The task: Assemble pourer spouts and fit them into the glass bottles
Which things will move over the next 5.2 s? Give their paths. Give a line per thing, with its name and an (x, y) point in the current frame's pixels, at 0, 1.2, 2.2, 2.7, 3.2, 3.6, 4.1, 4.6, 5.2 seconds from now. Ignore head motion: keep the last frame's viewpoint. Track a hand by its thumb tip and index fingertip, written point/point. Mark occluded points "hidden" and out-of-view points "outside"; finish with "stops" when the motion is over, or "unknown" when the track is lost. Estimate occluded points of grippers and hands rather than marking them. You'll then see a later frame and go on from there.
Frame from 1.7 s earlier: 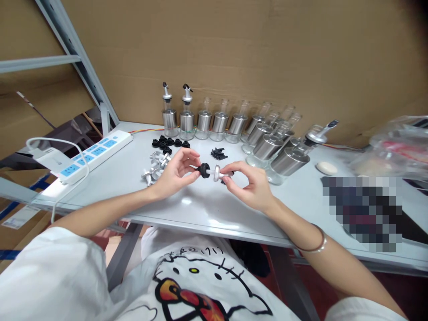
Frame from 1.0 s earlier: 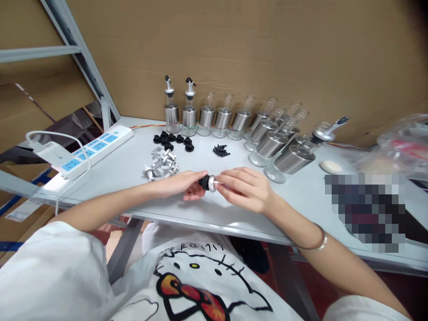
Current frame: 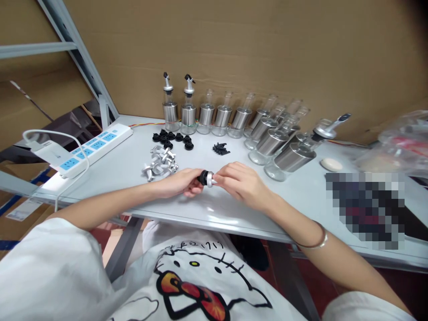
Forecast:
black rubber stopper: (203, 177) (203, 182) (208, 178) (206, 180) (209, 180) (204, 182) (205, 184) (210, 185) (200, 186)
silver pourer spout: (211, 179) (210, 182) (215, 177) (212, 181) (215, 182) (210, 182) (210, 184) (217, 186) (207, 188)
left hand: (205, 172)/(202, 185) (207, 176)/(200, 189) (208, 181)/(205, 180) (208, 179)/(202, 181) (205, 184)/(208, 186) (206, 179)/(200, 183) (209, 182)/(204, 184) (204, 187)/(209, 190) (207, 180)/(200, 184)
right hand: (217, 183)/(215, 186) (218, 184)/(214, 184) (215, 177)/(216, 183) (217, 184)/(216, 182) (215, 180)/(216, 191) (212, 184)/(215, 187) (214, 187)/(216, 188) (215, 180)/(220, 191) (214, 191)/(211, 193)

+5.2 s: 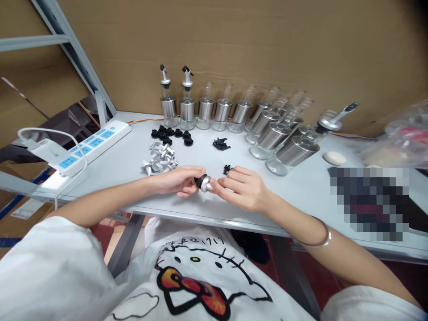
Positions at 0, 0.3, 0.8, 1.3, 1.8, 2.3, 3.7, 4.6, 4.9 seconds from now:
black rubber stopper: (200, 182) (206, 175) (207, 174) (208, 171) (208, 172) (204, 169) (204, 174) (208, 174) (207, 178)
silver pourer spout: (207, 184) (211, 175) (213, 175) (216, 171) (214, 171) (211, 170) (210, 175) (215, 175) (214, 178)
left hand: (207, 176)/(200, 180) (209, 173)/(207, 173) (209, 173)/(209, 174) (207, 178)/(212, 170) (208, 171)/(207, 177) (207, 172)/(205, 168) (209, 178)/(202, 177) (206, 178)/(205, 185) (205, 184)/(206, 185)
right hand: (214, 187)/(211, 189) (214, 180)/(217, 183) (217, 176)/(217, 179) (220, 172)/(220, 176) (218, 175)/(217, 176) (221, 173)/(212, 172) (213, 177)/(215, 183) (215, 169)/(218, 179) (213, 174)/(218, 181)

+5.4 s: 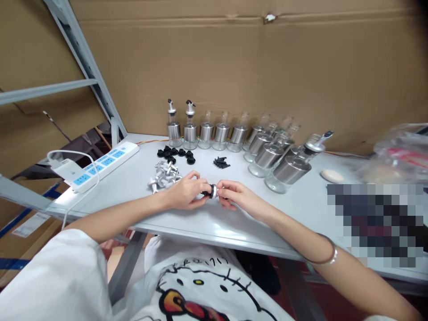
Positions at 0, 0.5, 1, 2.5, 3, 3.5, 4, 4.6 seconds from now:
silver pourer spout: (215, 191) (216, 188) (212, 194) (218, 199) (214, 191) (214, 198) (214, 197) (218, 191)
left hand: (207, 195)/(210, 195) (211, 192)/(210, 186) (210, 187)/(202, 199) (207, 207)/(212, 205) (214, 193)/(208, 191) (209, 199)/(208, 200) (209, 201)/(208, 197) (208, 194)/(209, 190)
right hand: (213, 192)/(220, 196) (217, 190)/(219, 194) (221, 193)/(218, 199) (218, 203)/(223, 212) (217, 194)/(220, 199) (213, 199)/(218, 206) (217, 197)/(220, 203) (216, 184)/(219, 195)

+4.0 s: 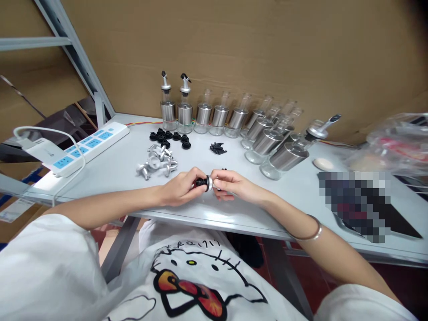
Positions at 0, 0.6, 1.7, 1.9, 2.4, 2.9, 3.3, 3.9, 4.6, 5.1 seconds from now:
black rubber stopper: (203, 183) (209, 176) (210, 179) (210, 182) (208, 184) stops
left hand: (205, 187)/(205, 182) (205, 180)/(205, 175) (212, 182)/(204, 176) (212, 186)/(206, 174) (209, 191)/(214, 180) (206, 194)/(213, 184) (203, 193)/(211, 185) (204, 195)/(213, 187) (203, 196)/(204, 190) (204, 194)/(204, 189)
right hand: (214, 182)/(217, 189) (213, 169)/(215, 181) (213, 185)/(204, 177) (213, 188)/(204, 180) (214, 192)/(200, 183) (211, 193)/(199, 184) (210, 194)/(198, 184) (214, 195)/(200, 187) (213, 198)/(197, 192) (207, 194)/(201, 192)

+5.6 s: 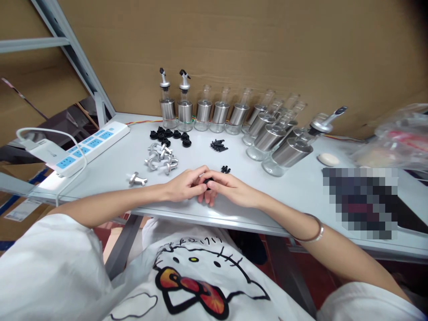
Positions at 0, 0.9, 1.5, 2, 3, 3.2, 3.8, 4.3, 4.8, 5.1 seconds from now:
black rubber stopper: (207, 182) (202, 181) (213, 178) (209, 174) (209, 169) (209, 169) (209, 178) stops
black spout lever cap: hidden hidden hidden hidden (224, 150) (223, 151) (228, 159) (213, 160) stops
left hand: (213, 189)/(207, 186) (214, 194)/(207, 189) (211, 183)/(208, 172) (210, 179)/(206, 168) (209, 176)/(211, 163) (209, 176)/(212, 164) (209, 181)/(215, 176) (210, 183)/(210, 156) (210, 181)/(209, 155) (209, 179)/(212, 155)
right hand: (207, 184)/(199, 188) (207, 186)/(201, 193) (212, 181)/(214, 160) (213, 176)/(211, 168) (233, 158)/(224, 151) (233, 158)/(225, 152) (237, 158)/(235, 160) (222, 162)/(222, 166) (221, 163)/(222, 168) (219, 166)/(219, 170)

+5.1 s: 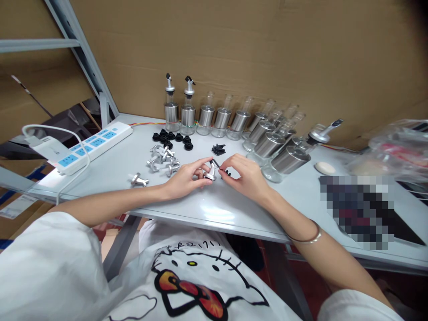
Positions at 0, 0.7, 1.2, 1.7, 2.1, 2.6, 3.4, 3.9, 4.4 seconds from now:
black spout lever cap: (216, 163) (216, 163) (216, 165) (214, 168) (213, 169) (213, 169) (212, 172) (213, 172) (211, 169)
left hand: (210, 182)/(214, 159) (209, 181)/(213, 160) (209, 182)/(214, 162) (212, 185)/(210, 168) (212, 186)/(208, 169) (212, 189)/(207, 170) (212, 191)/(208, 172) (211, 190)/(209, 171) (211, 187)/(207, 168)
right hand: (221, 170)/(221, 174) (220, 170)/(222, 174) (212, 181)/(221, 175) (211, 185)/(219, 178) (211, 185)/(218, 180) (210, 184)/(218, 181) (207, 194)/(219, 183) (208, 191)/(219, 184) (209, 186)/(217, 181)

